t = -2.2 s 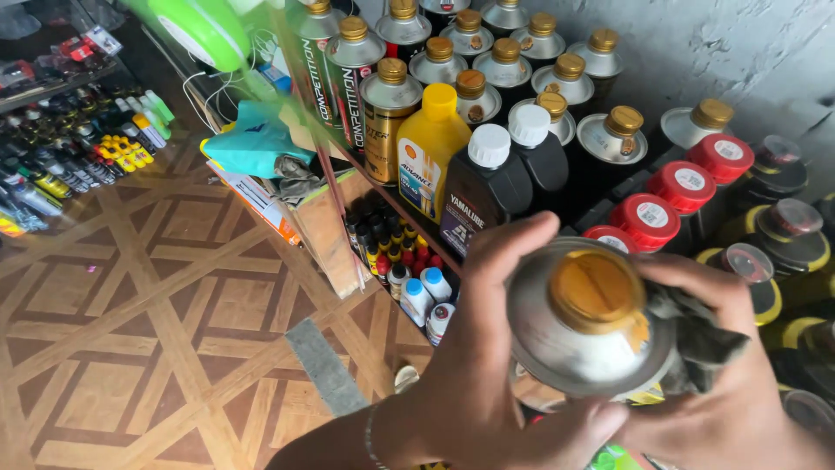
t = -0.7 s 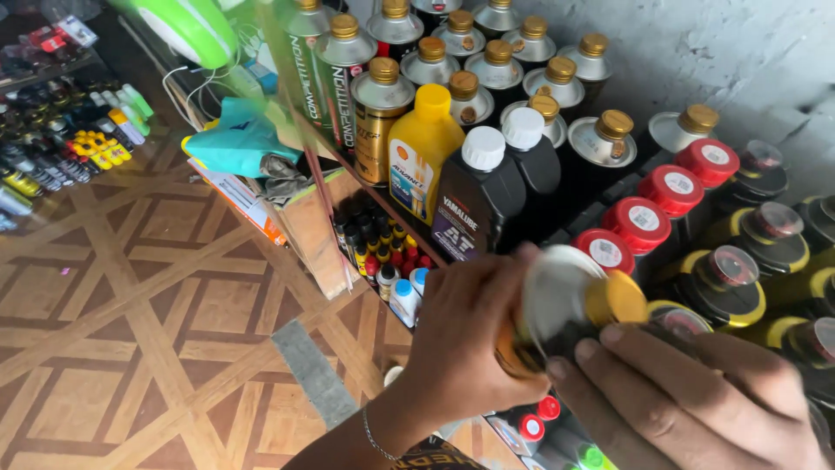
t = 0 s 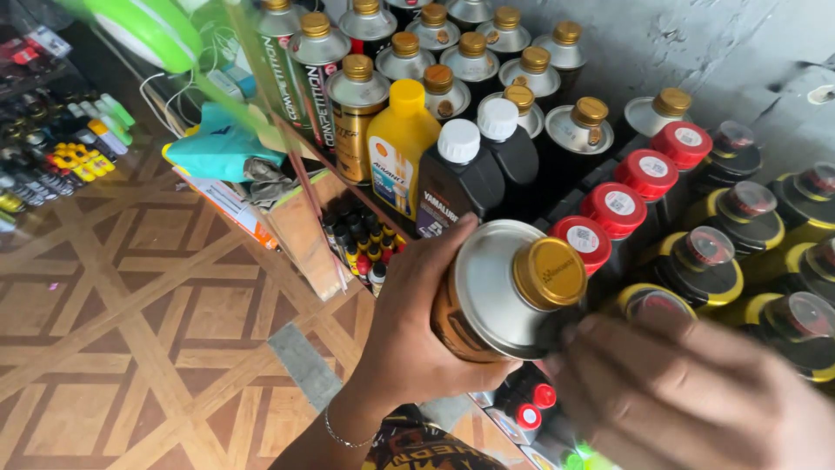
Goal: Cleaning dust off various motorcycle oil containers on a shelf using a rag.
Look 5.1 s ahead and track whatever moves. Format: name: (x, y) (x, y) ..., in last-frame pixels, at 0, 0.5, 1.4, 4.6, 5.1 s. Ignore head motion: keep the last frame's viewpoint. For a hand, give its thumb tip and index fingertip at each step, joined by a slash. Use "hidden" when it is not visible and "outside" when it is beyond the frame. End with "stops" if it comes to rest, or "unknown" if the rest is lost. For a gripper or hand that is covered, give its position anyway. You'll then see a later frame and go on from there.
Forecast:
gold oil can with silver top: (496, 294) (522, 319) (565, 419) (582, 85) (582, 85)
gold oil can with silver top: (517, 114) (517, 114) (517, 114) (518, 129) (558, 80)
left hand: (516, 351)/(470, 225) (518, 389)/(512, 249) outside/(588, 339) unknown
right hand: (586, 349)/(556, 360) (656, 359)/(627, 273) (602, 336)/(581, 335) (508, 129)/(527, 111) (587, 13)/(608, 19)

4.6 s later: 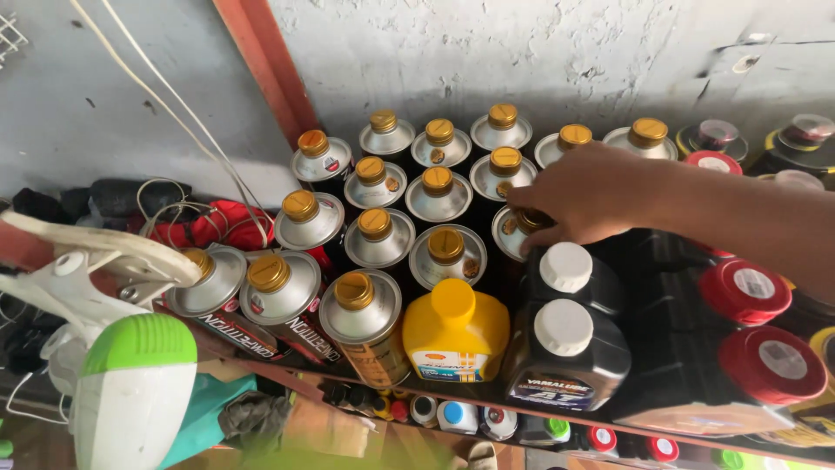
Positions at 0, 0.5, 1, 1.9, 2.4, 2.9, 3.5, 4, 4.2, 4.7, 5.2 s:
gold oil can with silver top: (522, 232) (551, 179) (543, 320) outside outside outside outside outside outside outside outside
right hand: (527, 248)/(519, 209) (575, 117)/(590, 108) unknown

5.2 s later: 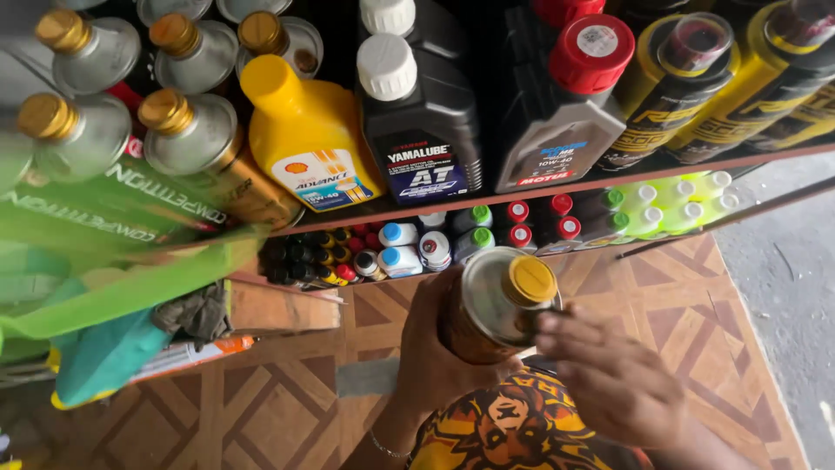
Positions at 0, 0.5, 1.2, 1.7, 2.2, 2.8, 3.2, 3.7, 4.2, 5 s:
dark grey rag: (548, 320) (715, 210) (620, 282) (682, 245) (608, 293) (583, 282) (576, 358) (499, 376) (431, 351) (498, 403)
gold oil can with silver top: (493, 308) (577, 304) (530, 296) (575, 329) (505, 314) (486, 316) (442, 299) (450, 303) (436, 306) (464, 327)
left hand: (512, 364)/(462, 273) (598, 373)/(549, 260) (567, 340)/(491, 264) (578, 384)/(536, 284) (534, 359)/(469, 280) (505, 342)/(439, 289) (477, 327)/(399, 280) (405, 316)/(435, 275) (395, 327)/(405, 274) (429, 326)/(479, 310)
right hand: (561, 369)/(560, 372) (755, 198)/(771, 184) (637, 292)/(594, 260) (703, 241)/(684, 235) (627, 294)/(576, 292) (594, 296)/(554, 265) (608, 348)/(564, 348) (511, 401)/(491, 385) (448, 383)/(416, 355) (505, 434)/(483, 413)

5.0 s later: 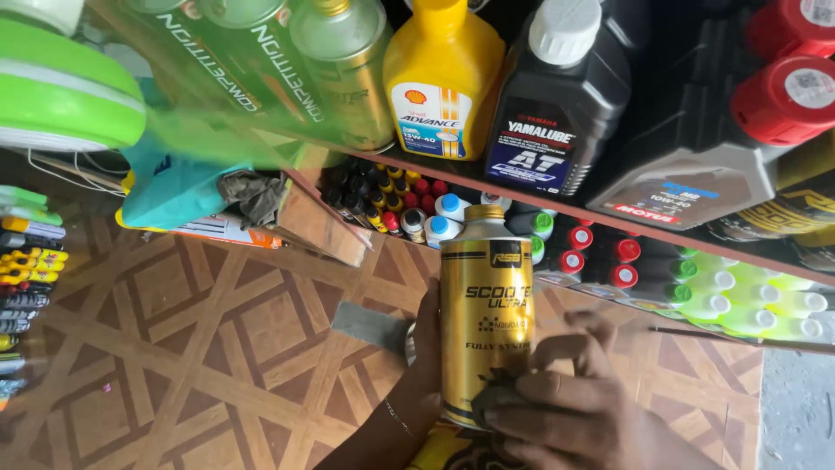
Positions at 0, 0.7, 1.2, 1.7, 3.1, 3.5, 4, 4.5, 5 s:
dark grey rag: (502, 398) (508, 346) (546, 271) (507, 303) (483, 276) (447, 328) (452, 382) (455, 370) (464, 281)
gold oil can with silver top: (485, 320) (482, 329) (500, 348) (482, 353) (465, 336) (461, 325) (458, 323) (457, 315) (464, 321)
left hand: (452, 306)/(505, 309) (465, 307)/(509, 307) (447, 306)/(482, 302) (432, 323)/(469, 307) (425, 303)/(461, 285) (421, 292)/(452, 288) (419, 286)/(449, 283) (431, 274)/(440, 263) (422, 278)/(456, 274)
right hand: (499, 428)/(485, 401) (504, 372)/(496, 348) (539, 299)/(534, 267) (491, 338)/(486, 313) (476, 299)/(473, 269) (464, 355)/(448, 335) (462, 405)/(445, 385) (460, 379)/(450, 364) (460, 306)/(452, 280)

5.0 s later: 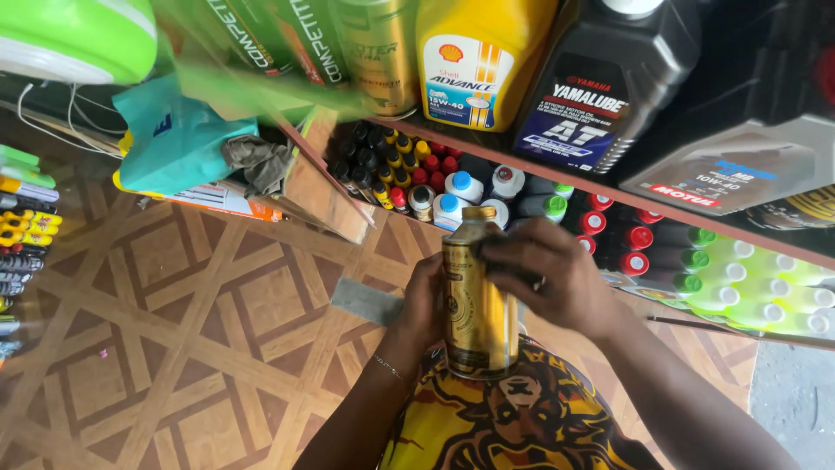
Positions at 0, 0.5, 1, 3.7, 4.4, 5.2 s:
dark grey rag: (496, 255) (505, 253) (539, 339) hidden outside hidden
gold oil can with silver top: (479, 300) (483, 300) (460, 310) outside outside outside
left hand: (440, 253)/(474, 252) (442, 257)/(471, 253) (434, 260)/(464, 250) (423, 305)/(428, 297) (418, 310)/(421, 298) (424, 319)/(424, 306)
right hand: (489, 280)/(483, 252) (495, 272)/(491, 241) (540, 347)/(523, 339) outside outside outside

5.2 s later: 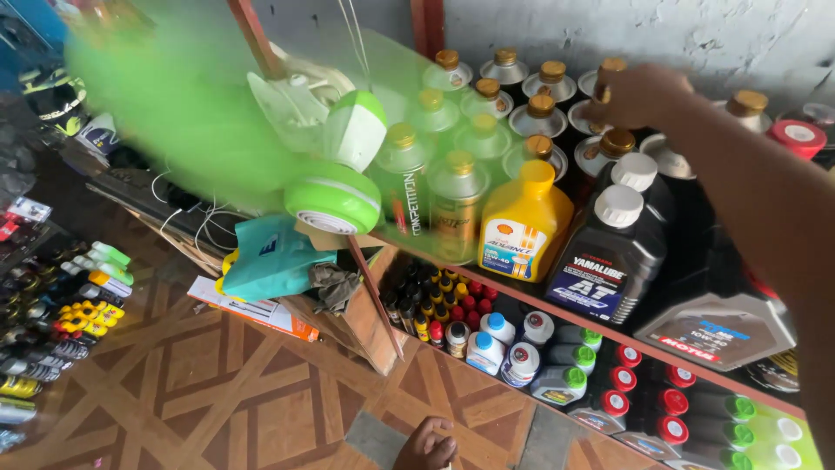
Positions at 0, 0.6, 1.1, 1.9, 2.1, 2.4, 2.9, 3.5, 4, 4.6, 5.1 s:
dark grey rag: hidden hidden hidden (597, 375) (537, 381) (611, 436) (640, 418) (577, 444) (660, 436) (648, 438) (519, 461)
gold oil can with silver top: (594, 115) (685, 55) (645, 180) (557, 458) (550, 462) (547, 445) (571, 468) outside outside (545, 459) (514, 432)
left hand: (448, 446)/(448, 432) (442, 453)/(446, 445) (531, 427)/(549, 411) outside/(567, 394) outside/(559, 402) outside/(556, 393) outside/(571, 412) outside outside/(600, 453) outside/(545, 411) (482, 406)/(514, 413)
right hand: (576, 116)/(602, 89) (703, 45)/(725, 43) unknown

